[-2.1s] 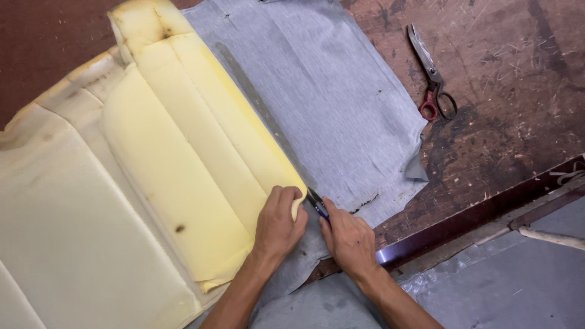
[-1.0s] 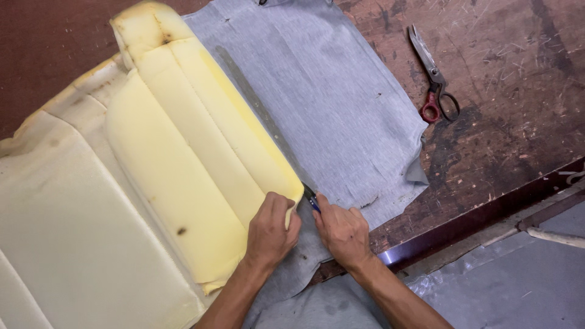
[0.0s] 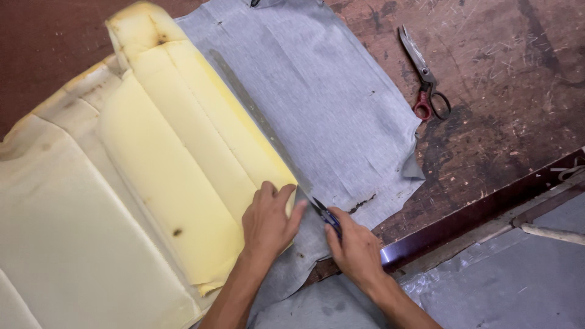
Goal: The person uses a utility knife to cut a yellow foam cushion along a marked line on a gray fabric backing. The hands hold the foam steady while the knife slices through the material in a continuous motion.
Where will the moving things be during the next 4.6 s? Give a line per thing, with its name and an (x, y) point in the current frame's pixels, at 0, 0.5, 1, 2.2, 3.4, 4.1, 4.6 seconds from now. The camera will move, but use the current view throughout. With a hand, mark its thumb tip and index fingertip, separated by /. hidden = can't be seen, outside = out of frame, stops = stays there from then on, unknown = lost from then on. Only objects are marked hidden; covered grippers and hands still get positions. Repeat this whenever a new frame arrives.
blue-handled thread snips: (325, 215) (324, 199) (307, 203) (306, 198) (298, 191) stops
left hand: (301, 204)/(294, 187) (286, 199)/(286, 190) (293, 195)/(286, 189) (291, 196)/(285, 190) (288, 200)/(280, 194) (284, 200)/(278, 196) (282, 205)/(276, 202)
right hand: (328, 227)/(333, 209) (324, 210)/(329, 189) (303, 213)/(307, 184) (306, 203)/(306, 185) (297, 198)/(298, 177) stops

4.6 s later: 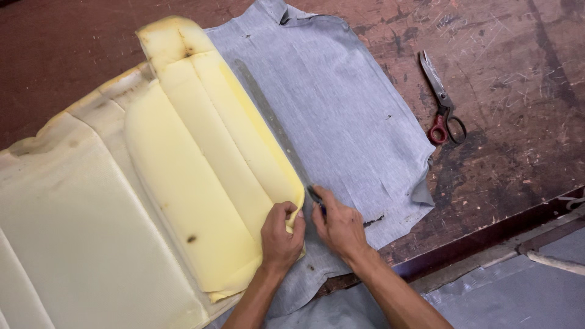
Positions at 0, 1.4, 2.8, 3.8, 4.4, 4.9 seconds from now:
yellow foam cushion pad: (212, 163) (213, 163) (212, 160) (208, 156) (209, 161) (218, 180)
blue-handled thread snips: (317, 199) (334, 198) (299, 171) (282, 139) (267, 109) (243, 65)
left hand: (299, 213)/(294, 210) (314, 190)/(303, 184) (302, 203)/(296, 202) (270, 210)/(263, 213) (290, 231)/(287, 236) (291, 255)/(287, 263)
right hand: (315, 206)/(317, 187) (339, 210)/(341, 191) (308, 186)/(307, 167) (289, 151)/(288, 133) (272, 122)/(272, 106) (250, 74)/(249, 62)

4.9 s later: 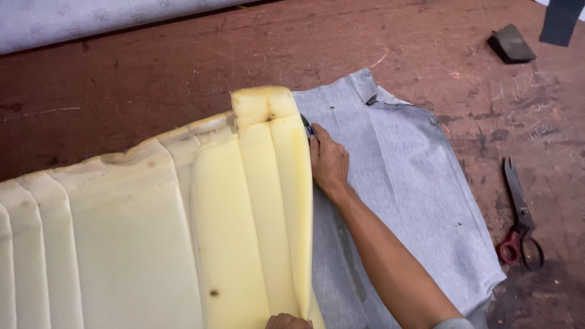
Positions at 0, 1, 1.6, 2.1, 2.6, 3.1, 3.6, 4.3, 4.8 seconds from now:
yellow foam cushion pad: (256, 219) (265, 209) (267, 206) stops
blue-handled thread snips: (308, 127) (304, 131) (303, 128) (301, 122) (295, 117) (297, 119) (296, 117) (293, 100) (292, 91)
left hand: (311, 319)/(306, 326) (291, 133)/(288, 123) (287, 136)/(287, 122) (280, 134)/(277, 113) (278, 136)/(275, 112) (278, 136)/(276, 113) (279, 138)/(277, 113) (278, 139)/(280, 117) (258, 139)/(261, 116)
right hand: (313, 137)/(314, 124) (307, 144)/(310, 125) (310, 140)/(311, 123) (309, 137)/(309, 120) (303, 129)/(303, 112) (298, 137)/(305, 109) (298, 133)/(304, 109) (293, 113)/(299, 91) (292, 102)/(297, 83)

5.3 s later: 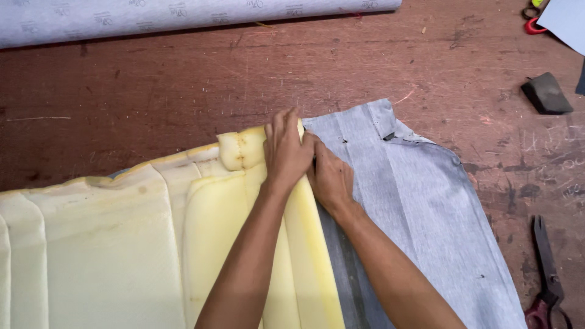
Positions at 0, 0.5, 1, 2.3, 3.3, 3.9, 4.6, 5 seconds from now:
blue-handled thread snips: (310, 139) (308, 138) (308, 135) (303, 138) (299, 133) (299, 132) (300, 133) (302, 140)
left hand: (312, 133)/(299, 109) (293, 136)/(294, 119) (299, 135)/(292, 121) (296, 128)/(296, 135) stops
right hand: (308, 158)/(311, 139) (309, 153)/(315, 132) (308, 149)/(315, 127) (306, 152)/(309, 130) (303, 148)/(303, 127) (310, 146)/(305, 123) (302, 146)/(302, 121) (301, 149)/(304, 125)

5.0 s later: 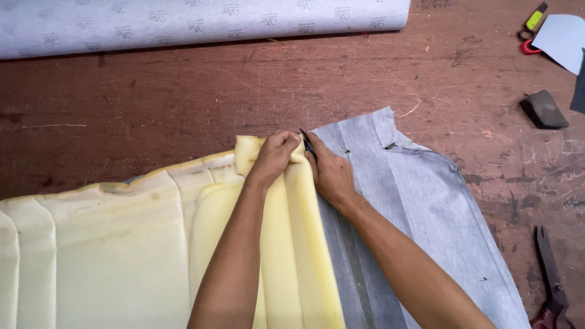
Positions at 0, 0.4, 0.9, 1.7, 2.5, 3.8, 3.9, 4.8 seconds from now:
yellow foam cushion pad: (269, 242) (268, 243) (269, 242) (268, 242) (260, 253) (333, 285) (320, 286) (333, 282)
blue-handled thread snips: (308, 144) (309, 146) (315, 152) (303, 136) (366, 256) outside outside outside
left hand: (298, 136)/(301, 143) (300, 136)/(302, 143) (300, 137)/(301, 144) (300, 139)/(301, 146) (269, 158)/(267, 131) outside outside outside
right hand: (306, 153)/(310, 130) (312, 158)/(312, 135) (317, 160)/(318, 138) (306, 149)/(307, 127) (356, 257)/(369, 243) outside outside outside

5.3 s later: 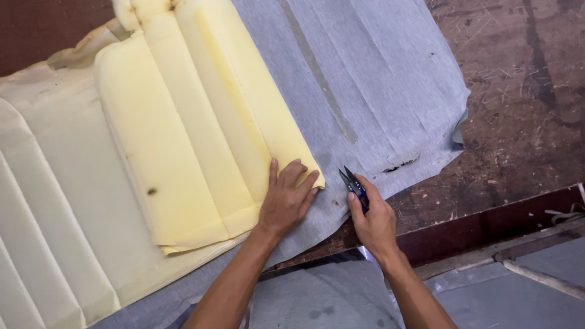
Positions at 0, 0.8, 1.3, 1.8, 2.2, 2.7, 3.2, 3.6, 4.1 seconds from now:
blue-handled thread snips: (354, 186) (334, 194) (328, 187) (335, 195) (329, 183) (336, 191) (331, 184) (328, 180) (323, 172)
left hand: (315, 192)/(315, 173) (313, 197)/(319, 188) (315, 197)/(319, 188) (315, 196)/(318, 187) (314, 198)/(319, 187) (311, 190)/(312, 181) (312, 194)/(315, 184) stops
right hand: (351, 194)/(359, 175) (332, 202)/(338, 182) (328, 200)/(332, 176) (335, 205)/(342, 183) (330, 195)/(334, 174) (336, 200)/(342, 178) (332, 197)/(338, 176) (328, 191)/(335, 169) (323, 187)/(329, 161)

